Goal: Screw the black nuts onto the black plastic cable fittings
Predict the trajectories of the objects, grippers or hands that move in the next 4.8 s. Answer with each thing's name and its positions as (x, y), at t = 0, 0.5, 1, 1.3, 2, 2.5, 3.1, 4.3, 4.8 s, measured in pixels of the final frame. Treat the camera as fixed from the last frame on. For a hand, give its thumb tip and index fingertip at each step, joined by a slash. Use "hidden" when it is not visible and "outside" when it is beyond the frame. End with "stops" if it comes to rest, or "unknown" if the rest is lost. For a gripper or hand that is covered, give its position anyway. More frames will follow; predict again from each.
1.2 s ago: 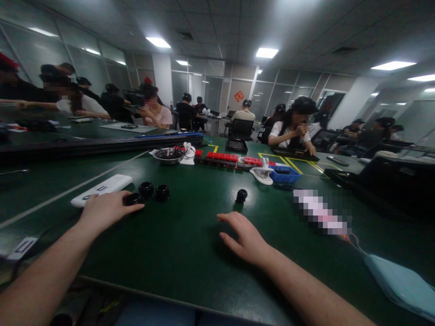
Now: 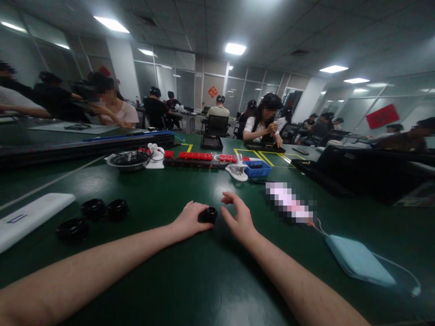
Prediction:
small black plastic cable fitting: (209, 216) (203, 237) (203, 236) stops
left hand: (212, 226)/(211, 213) (210, 259)/(216, 234) (210, 254)/(213, 236) (208, 251)/(212, 234) stops
right hand: (224, 207)/(223, 194) (196, 247)/(199, 219) (204, 243)/(197, 220) (199, 248)/(198, 216) (209, 235)/(203, 215) (207, 235)/(201, 217) (208, 238)/(198, 218) (203, 237)/(204, 216) (204, 239)/(204, 224)

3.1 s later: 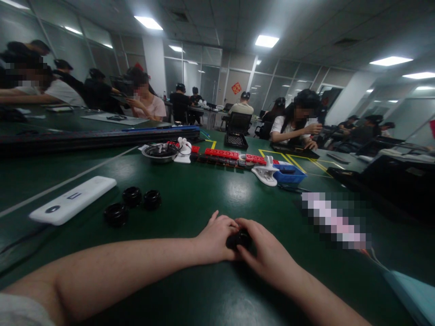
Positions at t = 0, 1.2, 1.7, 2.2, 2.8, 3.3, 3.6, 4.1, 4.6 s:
right hand: (244, 247)/(234, 224) (237, 245)/(237, 221) (239, 247)/(238, 230) (237, 250)/(236, 231) (241, 244)/(239, 234) (239, 245)/(240, 228) (246, 244)/(238, 228) (243, 244)/(236, 228) (240, 234)/(244, 238)

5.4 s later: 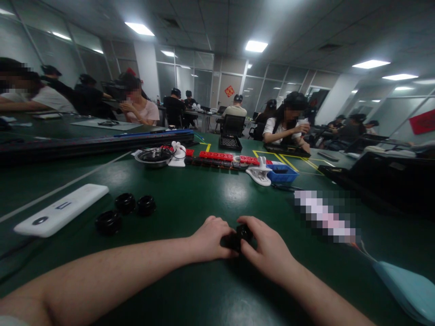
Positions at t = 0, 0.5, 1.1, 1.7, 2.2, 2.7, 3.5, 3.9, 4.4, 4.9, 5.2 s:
black plastic nut: (244, 233) (241, 239) (240, 238) (237, 239) (239, 237) (241, 235) (241, 236) stops
left hand: (237, 255)/(230, 243) (236, 254)/(230, 243) (236, 254)/(231, 244) (235, 252)/(229, 242) (236, 254)/(230, 242) (236, 254)/(230, 242) (235, 253)/(231, 241) (236, 254)/(231, 242) (234, 254)/(232, 241) (237, 256)/(239, 240) (238, 258)/(241, 244)
right hand: (244, 241)/(236, 224) (233, 242)/(233, 225) (235, 244)/(226, 229) (240, 250)/(228, 231) (240, 245)/(232, 232) (241, 244)/(235, 230) (237, 242)/(236, 231) (235, 242)/(235, 221) (235, 245)/(232, 224) (228, 241)/(234, 222) (231, 234)/(226, 228)

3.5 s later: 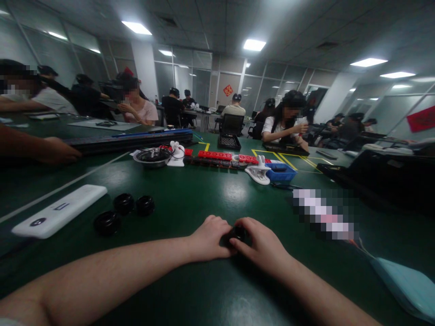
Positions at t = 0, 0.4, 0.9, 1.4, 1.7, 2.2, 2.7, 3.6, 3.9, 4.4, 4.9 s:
black plastic nut: (240, 235) (240, 236) (238, 238) (240, 237) (240, 238) (241, 238) (235, 225) stops
small black plastic cable fitting: (228, 239) (228, 239) (228, 239) (229, 238) (232, 243) (231, 241) (227, 231) (231, 232) stops
left hand: (234, 251)/(230, 240) (235, 252)/(230, 241) (234, 252)/(231, 239) (236, 254)/(239, 239) (237, 256)/(240, 242) (238, 254)/(231, 244) (232, 243)/(235, 227) (231, 247)/(234, 231) (231, 246)/(234, 231) stops
right hand: (236, 241)/(235, 230) (234, 241)/(234, 219) (234, 244)/(231, 223) (227, 240)/(233, 220) (230, 233)/(225, 227) (237, 241)/(236, 226) (241, 234)/(232, 218) (234, 235)/(230, 213) (234, 235)/(230, 222) (237, 235)/(232, 213) (234, 237)/(234, 208)

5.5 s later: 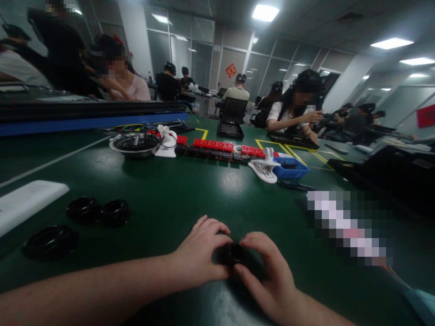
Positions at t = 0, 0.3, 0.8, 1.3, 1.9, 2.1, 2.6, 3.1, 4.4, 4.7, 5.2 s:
right hand: (243, 264)/(243, 243) (231, 266)/(232, 248) (233, 262)/(223, 238) (230, 267)/(228, 247) (240, 259)/(238, 237) (234, 265)/(227, 242) (242, 266)/(243, 227) (240, 263)/(242, 232) (235, 265)/(237, 232) (241, 267)/(237, 234) (235, 272)/(228, 243)

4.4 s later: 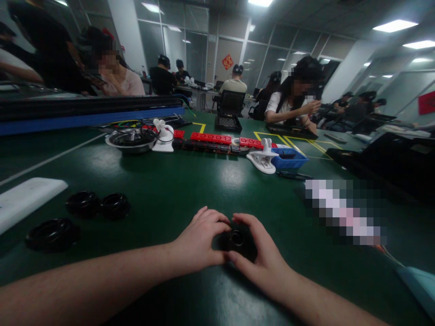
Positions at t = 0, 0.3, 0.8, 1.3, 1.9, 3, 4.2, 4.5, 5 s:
black plastic nut: (238, 239) (237, 239) (237, 240) (233, 235) (231, 237) (231, 232) stops
left hand: (230, 258)/(234, 238) (230, 258)/(234, 238) (234, 257)/(239, 231) (235, 254)/(227, 227) (237, 261)/(235, 219) (234, 250)/(231, 216) (228, 242)/(241, 222) (234, 241)/(239, 206) (233, 241)/(238, 210)
right hand: (234, 250)/(235, 219) (240, 251)/(234, 220) (234, 257)/(227, 230) (231, 253)/(228, 235) (230, 254)/(227, 231) stops

